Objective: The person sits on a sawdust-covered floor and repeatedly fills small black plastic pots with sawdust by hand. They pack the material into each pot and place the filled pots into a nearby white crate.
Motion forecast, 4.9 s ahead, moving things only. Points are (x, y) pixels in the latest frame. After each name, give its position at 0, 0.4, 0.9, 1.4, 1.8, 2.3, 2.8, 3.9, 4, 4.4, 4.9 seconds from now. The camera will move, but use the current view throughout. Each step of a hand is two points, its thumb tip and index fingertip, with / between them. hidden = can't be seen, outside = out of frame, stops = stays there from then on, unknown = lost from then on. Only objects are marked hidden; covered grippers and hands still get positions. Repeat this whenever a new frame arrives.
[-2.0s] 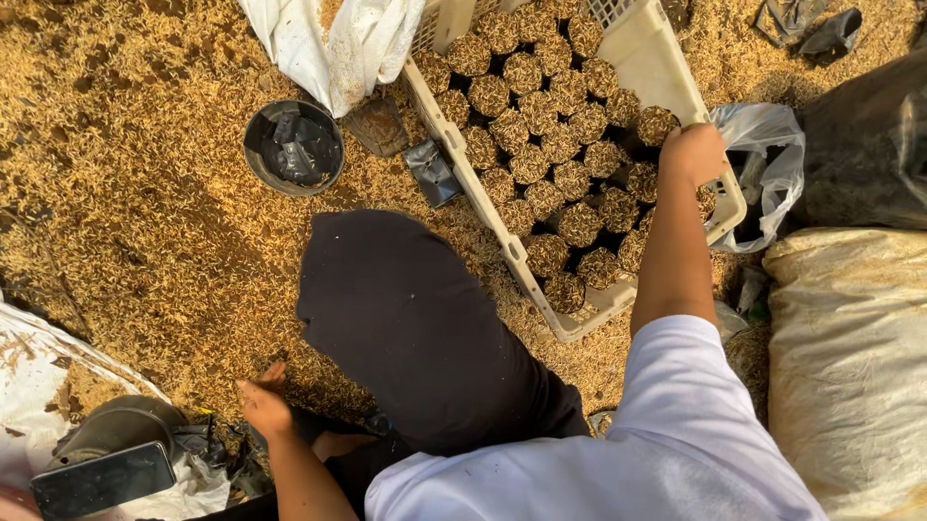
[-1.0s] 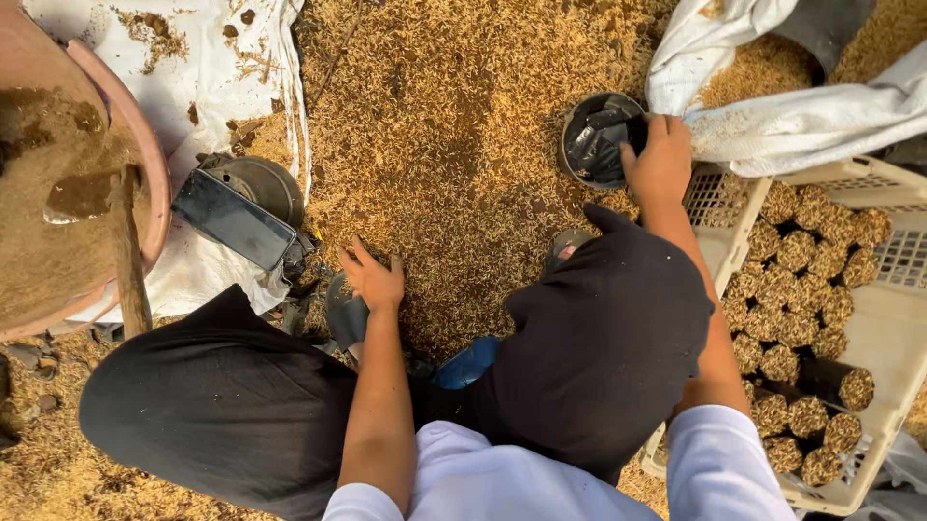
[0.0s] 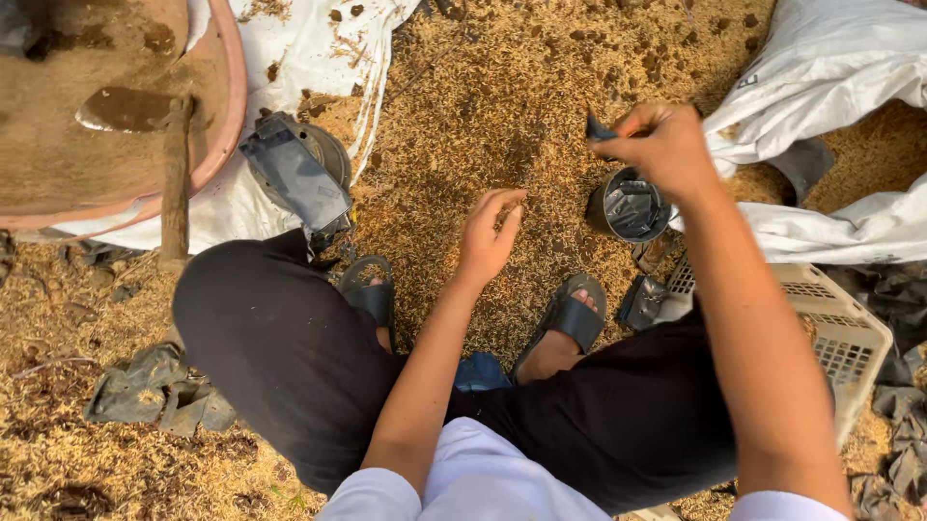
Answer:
black plastic planting bag: (600, 132) (506, 185) (483, 181) (485, 183) (489, 184) (494, 189) (501, 188) (506, 206) (514, 209) (519, 218) (516, 220)
left hand: (518, 210)/(524, 193) (515, 206)/(506, 175) (486, 202)/(482, 195) (494, 205)/(490, 198) (496, 205)/(497, 200) (495, 208)/(490, 201) (483, 199)/(479, 192) (488, 203)/(492, 171) (491, 197)/(495, 173) (502, 204)/(506, 178) (504, 206)/(505, 172)
right hand: (599, 149)/(618, 143) (516, 201)/(511, 200) (492, 206)/(502, 200) (501, 204)/(507, 200) (516, 198)/(512, 202) (517, 200)/(512, 202) (515, 204)/(520, 205) (527, 203)/(540, 203) (541, 203)/(549, 204) (553, 216)/(554, 219) (533, 207)/(537, 214)

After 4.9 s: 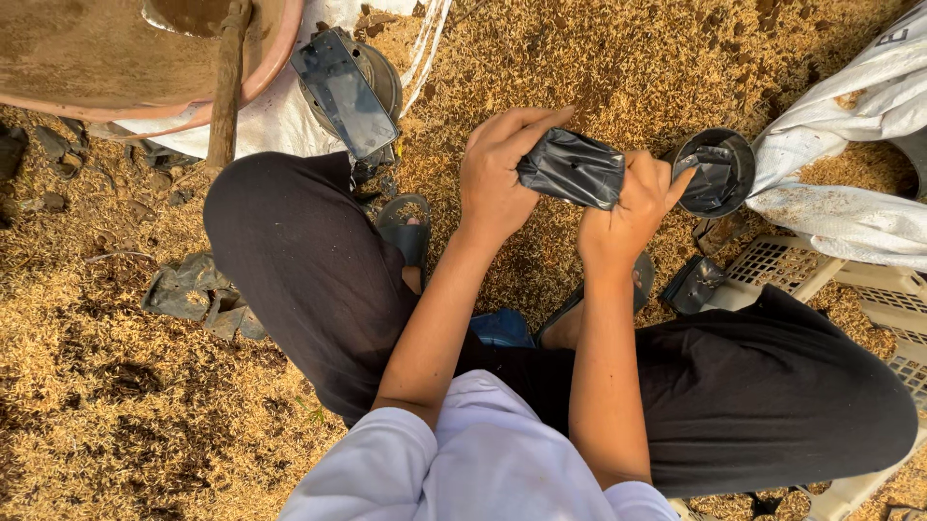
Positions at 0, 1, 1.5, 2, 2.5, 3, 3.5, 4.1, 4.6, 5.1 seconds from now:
black plastic planting bag: (572, 168) (574, 165) (554, 169) (542, 193) (541, 183) (480, 189) (453, 185) (480, 198) (496, 209) (496, 209)
left hand: (562, 149)/(569, 109) (547, 151)/(556, 106) (522, 165)/(528, 132) (531, 184)/(535, 165) (530, 196)/(535, 201) (466, 198)/(478, 184) (436, 192)/(439, 164) (465, 209)/(470, 177) (486, 223)/(483, 188) (489, 226)/(487, 190)
right hand: (594, 155)/(596, 165) (595, 158)/(599, 151) (569, 168)/(574, 177) (561, 186)/(583, 163) (543, 195)/(565, 179) (502, 248)/(505, 245) (496, 205)/(508, 187) (506, 216)/(517, 191) (525, 189)/(527, 197) (498, 241)/(507, 230)

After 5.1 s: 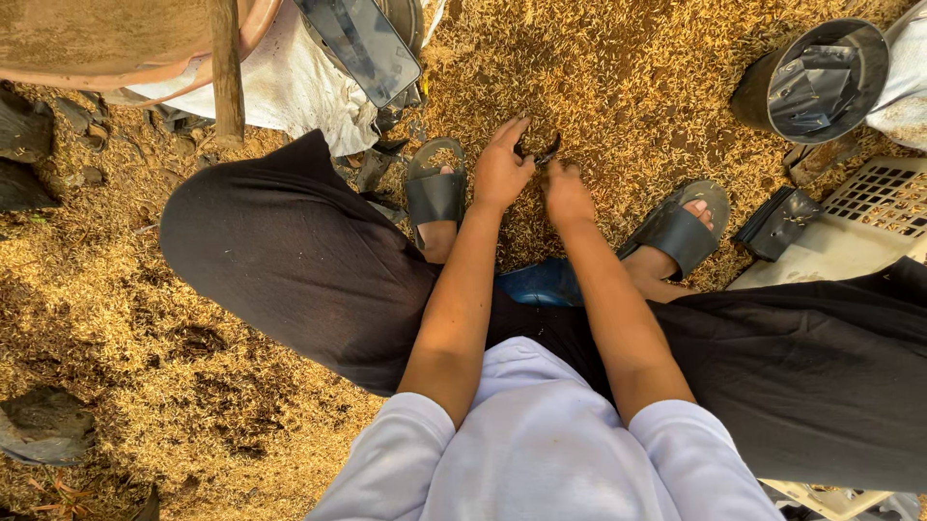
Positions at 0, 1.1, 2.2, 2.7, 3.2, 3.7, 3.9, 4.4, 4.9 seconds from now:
black plastic planting bag: (537, 140) (515, 133) (466, 90) (510, 145) (565, 142) (553, 145) (549, 145) (548, 146) (556, 150)
left hand: (531, 161)/(526, 118) (507, 156)/(503, 109) (468, 114)/(444, 67) (507, 160)/(502, 113) (558, 167)/(560, 127) (554, 159)/(548, 115) (544, 162)/(554, 120) (529, 179)/(522, 164) (523, 157)/(516, 144)
right hand: (541, 176)/(551, 162) (671, 99)/(718, 79) (487, 127)/(509, 71) (521, 187)/(512, 171) (591, 94)/(584, 98) (554, 147)/(555, 133) (551, 151)/(547, 146) (573, 134)/(570, 123) (582, 134)/(580, 126)

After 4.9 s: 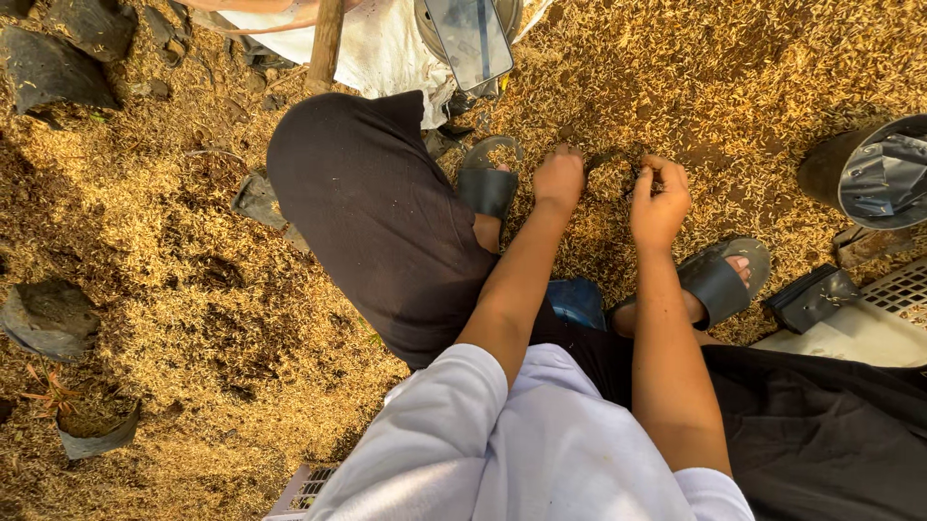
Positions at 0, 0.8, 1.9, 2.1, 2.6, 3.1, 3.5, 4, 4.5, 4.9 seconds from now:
black plastic planting bag: (613, 177) (611, 177) (592, 157) (609, 164) (594, 172) (596, 192) (602, 183) (605, 191) stops
left hand: (576, 176)/(573, 161) (565, 131)/(569, 102) (596, 154)/(588, 118) (613, 171)/(620, 132) (598, 167)/(600, 150) (585, 185)/(570, 175) (603, 160)/(620, 154) (619, 170)/(622, 166) (601, 173)/(579, 188) (603, 182)/(593, 187)
right hand: (646, 167)/(646, 159) (650, 182)/(653, 170) (756, 145)/(792, 100) (730, 150)/(757, 133) (587, 226)/(589, 226) (632, 211)/(656, 189) (561, 224)/(605, 179) (584, 232)/(609, 180) (568, 214)/(594, 179) (560, 235)/(595, 186)

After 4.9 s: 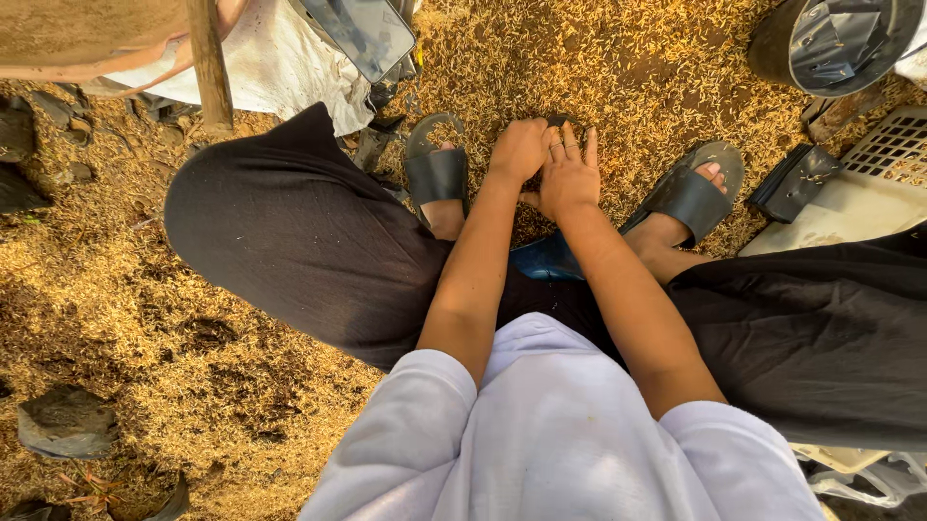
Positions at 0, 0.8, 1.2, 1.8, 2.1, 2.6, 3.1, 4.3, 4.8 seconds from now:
left hand: (553, 126)/(545, 134) (537, 97)/(527, 126) (550, 118)/(546, 113) (528, 116)/(528, 108) (513, 97)/(528, 98) (536, 123)/(536, 112) (545, 108)/(548, 96) (529, 121)/(525, 106) (539, 145)/(533, 131)
right hand: (526, 192)/(547, 132) (543, 149)/(574, 117) (504, 191)/(540, 131) (535, 174)/(529, 123) (503, 196)/(532, 138) (515, 195)/(531, 137) (565, 108)/(558, 106) (563, 121)/(553, 100) (581, 155)/(593, 127)

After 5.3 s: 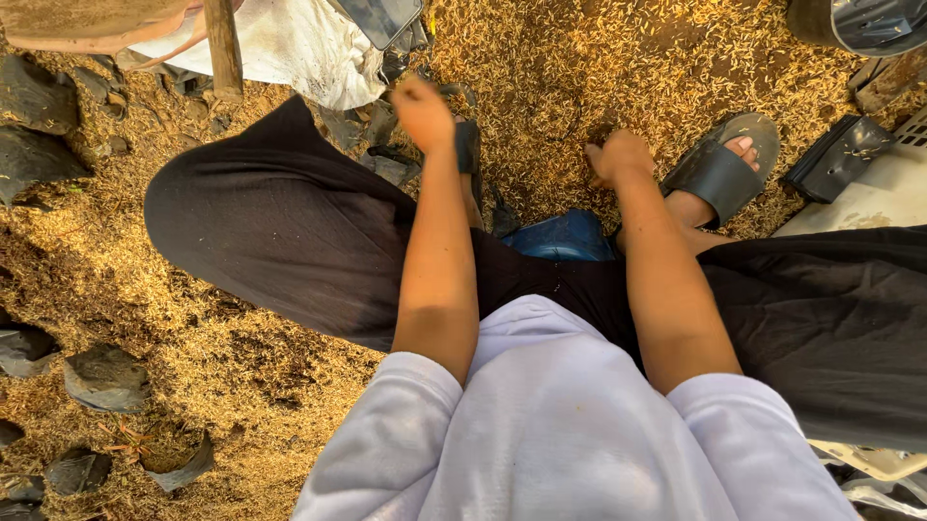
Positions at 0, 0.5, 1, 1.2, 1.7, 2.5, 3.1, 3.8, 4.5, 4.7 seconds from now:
black plastic planting bag: (555, 111) (555, 111) (555, 111) (563, 108) (553, 112) (542, 113) (565, 115) (568, 114) (572, 112) (564, 134)
left hand: (409, 68)/(419, 80) (522, 176)/(511, 168) (547, 95)/(554, 79) (566, 92)/(558, 69) (554, 96)/(553, 89) (539, 93)/(537, 112) (556, 117)/(547, 125) (552, 87)/(563, 79) (582, 102)/(582, 96) (583, 114)/(578, 113)
right hand: (582, 146)/(605, 159) (524, 165)/(534, 161) (585, 121)/(590, 103) (557, 134)/(587, 124) (521, 178)/(558, 116) (553, 169)/(543, 120) (557, 165)/(560, 117) (553, 129)/(584, 129) (533, 162)/(580, 108) (539, 180)/(576, 128)

